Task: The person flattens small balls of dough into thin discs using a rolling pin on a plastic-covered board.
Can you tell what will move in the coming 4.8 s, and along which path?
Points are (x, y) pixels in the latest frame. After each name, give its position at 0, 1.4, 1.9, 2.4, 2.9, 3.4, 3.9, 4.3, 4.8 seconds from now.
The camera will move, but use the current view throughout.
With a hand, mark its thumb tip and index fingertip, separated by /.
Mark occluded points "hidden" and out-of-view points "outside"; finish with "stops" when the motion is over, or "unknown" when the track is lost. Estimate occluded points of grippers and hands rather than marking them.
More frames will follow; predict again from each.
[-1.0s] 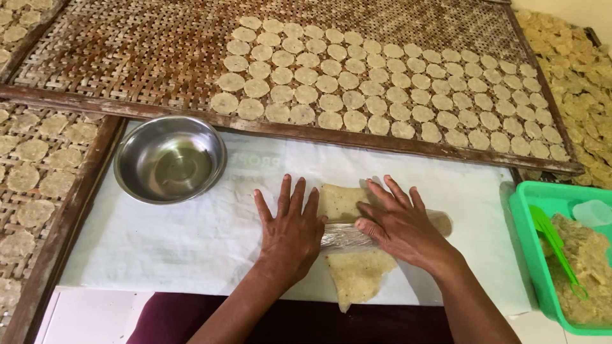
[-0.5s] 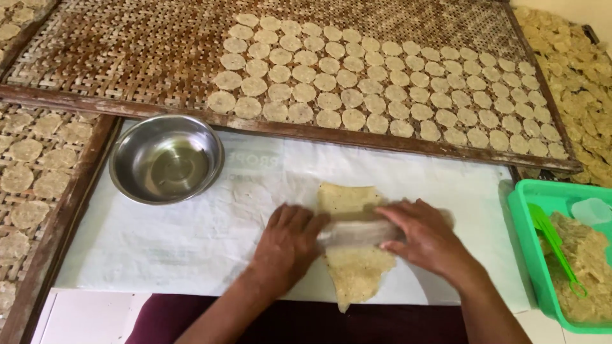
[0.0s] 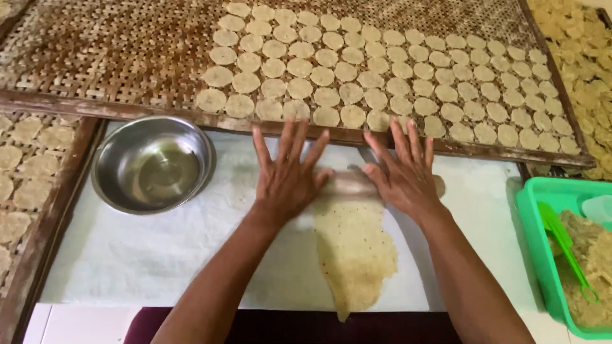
plastic-wrapped wooden rolling pin: (353, 184) (357, 240) (349, 193) (351, 188) (351, 191) (361, 223) (356, 216) (358, 252) (348, 182)
left hand: (331, 170)/(323, 134) (316, 252)/(314, 212) (325, 159)/(316, 118) (326, 151)/(319, 112) (327, 169)/(319, 128) (327, 246)/(308, 200) (328, 218)/(310, 178) (326, 284)/(314, 242) (320, 137)/(312, 97)
right hand: (366, 168)/(368, 133) (379, 261)/(376, 220) (368, 164)/(370, 132) (365, 155)/(371, 119) (365, 172)/(372, 134) (374, 254)/(386, 200) (369, 228)/(376, 183) (394, 284)/(390, 235) (368, 131)/(372, 106)

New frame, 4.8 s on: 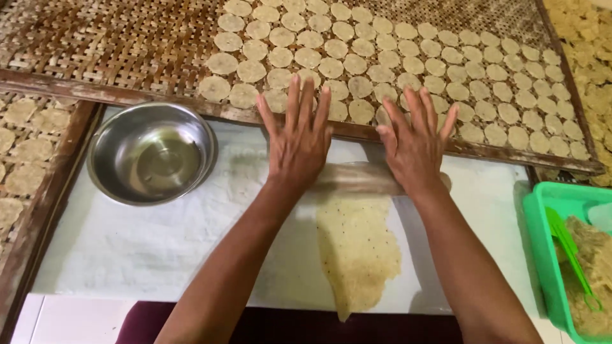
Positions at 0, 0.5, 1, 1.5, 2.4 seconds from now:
plastic-wrapped wooden rolling pin: (359, 179) (364, 199) (369, 236) (370, 241) (383, 267)
left hand: (331, 130)/(326, 89) (337, 169)/(329, 127) (349, 204)/(337, 158) (346, 228)/(325, 190) (353, 261)/(340, 213)
right hand: (382, 126)/(387, 101) (376, 174)/(374, 132) (401, 218)/(393, 181) (395, 222)/(398, 190) (396, 282)/(390, 234)

